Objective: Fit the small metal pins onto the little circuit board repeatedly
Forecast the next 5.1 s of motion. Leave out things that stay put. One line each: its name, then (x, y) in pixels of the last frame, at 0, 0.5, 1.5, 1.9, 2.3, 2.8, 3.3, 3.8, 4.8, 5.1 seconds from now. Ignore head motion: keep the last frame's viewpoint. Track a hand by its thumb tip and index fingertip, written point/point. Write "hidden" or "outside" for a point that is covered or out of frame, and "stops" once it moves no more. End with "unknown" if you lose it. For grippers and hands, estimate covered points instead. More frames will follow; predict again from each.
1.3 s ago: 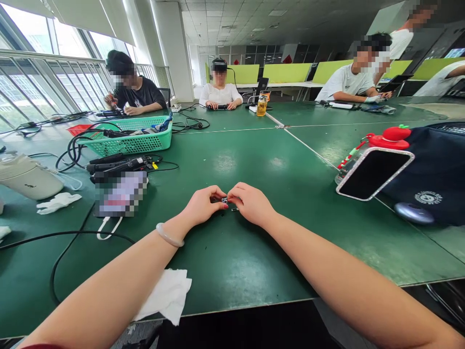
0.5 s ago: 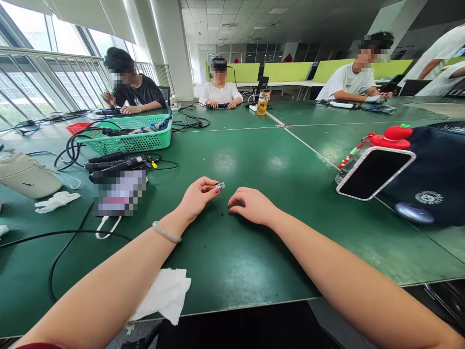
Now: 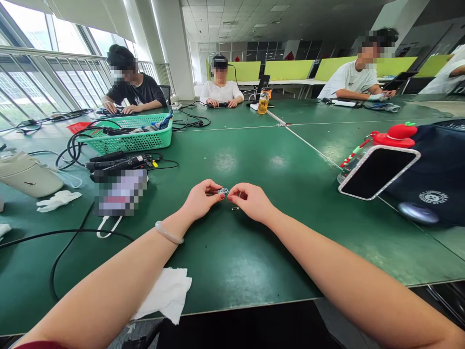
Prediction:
right hand: (229, 198)/(229, 200) (229, 192)/(231, 193) (234, 204)/(235, 208) (230, 206)/(233, 208) (237, 202)/(234, 202) (236, 201)/(237, 204) (238, 200)/(238, 204) (239, 199)/(239, 203) (232, 196)/(231, 194) (227, 198)/(230, 195)

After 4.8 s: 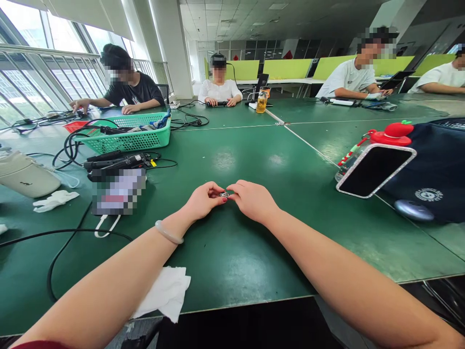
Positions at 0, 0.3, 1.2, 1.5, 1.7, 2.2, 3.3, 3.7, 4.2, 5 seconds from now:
left hand: (228, 200)/(222, 194) (228, 194)/(227, 189) (164, 188)/(169, 185) (166, 187)/(167, 184) (166, 180)/(168, 178) (232, 192)/(236, 189) (227, 195)/(232, 186) (227, 196)/(232, 188) (227, 197)/(232, 186) (226, 199)/(231, 179)
right hand: (230, 194)/(229, 192) (225, 196)/(229, 194) (232, 193)/(232, 197) (234, 193)/(233, 199) (234, 194)/(232, 199) (228, 204)/(226, 200) (232, 193)/(230, 190) stops

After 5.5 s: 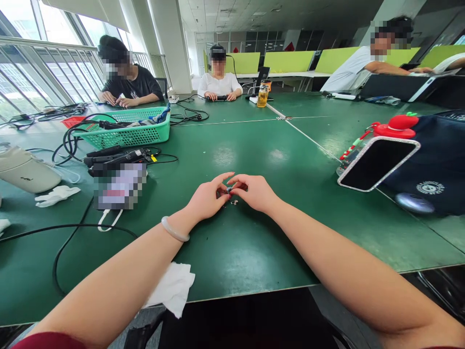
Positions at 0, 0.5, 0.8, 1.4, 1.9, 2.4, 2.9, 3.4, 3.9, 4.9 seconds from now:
small metal pin: hidden hidden hidden hidden hidden (235, 204) (234, 202) (235, 201) (240, 197) (233, 188)
left hand: (229, 195)/(234, 175) (229, 195)/(234, 175) (229, 195)/(234, 174) (229, 195)/(233, 173) (229, 195)/(233, 176) (228, 191)/(231, 189) (226, 191)/(231, 186) (226, 191)/(231, 186) (229, 195)/(231, 189) (229, 197)/(230, 190)
right hand: (233, 191)/(228, 186) (235, 189)/(229, 183) (234, 189)/(227, 182) (234, 187)/(227, 180) (236, 187)/(228, 181) (238, 200)/(237, 203) (236, 202)/(235, 203) (238, 196)/(238, 200) (242, 197)/(241, 197) (237, 187)/(235, 191)

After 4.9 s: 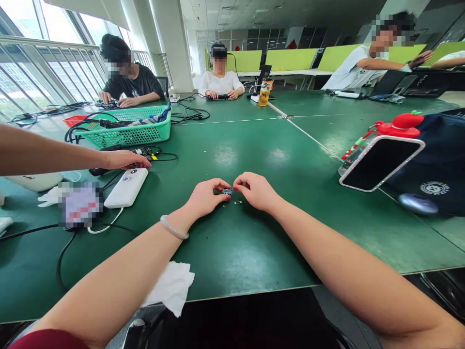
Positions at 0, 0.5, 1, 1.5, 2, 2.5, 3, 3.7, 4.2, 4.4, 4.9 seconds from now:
small blue circuit board: (227, 192) (227, 192) (228, 192) (228, 192) (220, 185) (220, 185) (221, 186) (221, 187) (224, 188) stops
left hand: (229, 197)/(229, 190) (232, 198)/(230, 192) (232, 198)/(231, 192) (231, 197)/(231, 191) (222, 189)/(221, 183) (222, 190)/(221, 184) (223, 190)/(222, 185) (223, 192)/(223, 186) (224, 193)/(225, 187) (225, 194)/(226, 188) (228, 193)/(227, 188)
right hand: (236, 187)/(235, 191) (231, 191)/(230, 194) (231, 192)/(232, 193) (231, 192)/(234, 191) (233, 202)/(228, 198) (232, 199)/(227, 201) (232, 199)/(229, 204) (231, 200)/(232, 203) (235, 191)/(233, 194) (235, 191)/(231, 191) (234, 186)/(231, 189)

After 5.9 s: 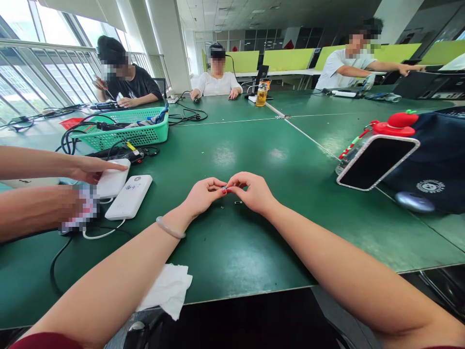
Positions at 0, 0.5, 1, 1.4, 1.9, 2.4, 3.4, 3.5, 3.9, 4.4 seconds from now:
right hand: (229, 188)/(227, 189) (229, 187)/(228, 189) (230, 188)/(228, 189) (229, 189)/(227, 190) (233, 185)/(230, 186) (231, 188)/(229, 189) (224, 203)/(224, 207) (224, 205)/(223, 207) (224, 204)/(224, 208) (234, 188)/(231, 192)

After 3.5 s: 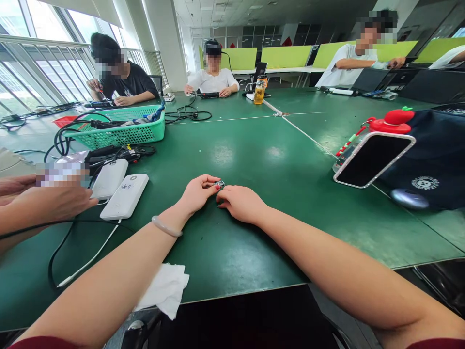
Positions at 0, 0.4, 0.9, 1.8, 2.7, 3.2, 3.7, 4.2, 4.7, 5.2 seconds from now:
small blue circuit board: (220, 183) (220, 184) (226, 193) stops
left hand: (224, 186)/(221, 181) (225, 187)/(221, 182) (226, 197)/(227, 191) stops
right hand: (221, 203)/(220, 206) (222, 203)/(221, 207) (231, 186)/(228, 190) (229, 186)/(227, 190) (236, 200)/(235, 200) (233, 198)/(234, 200) (232, 197)/(233, 200) (231, 199)/(232, 199) (238, 198)/(233, 199) (235, 201)/(234, 203)

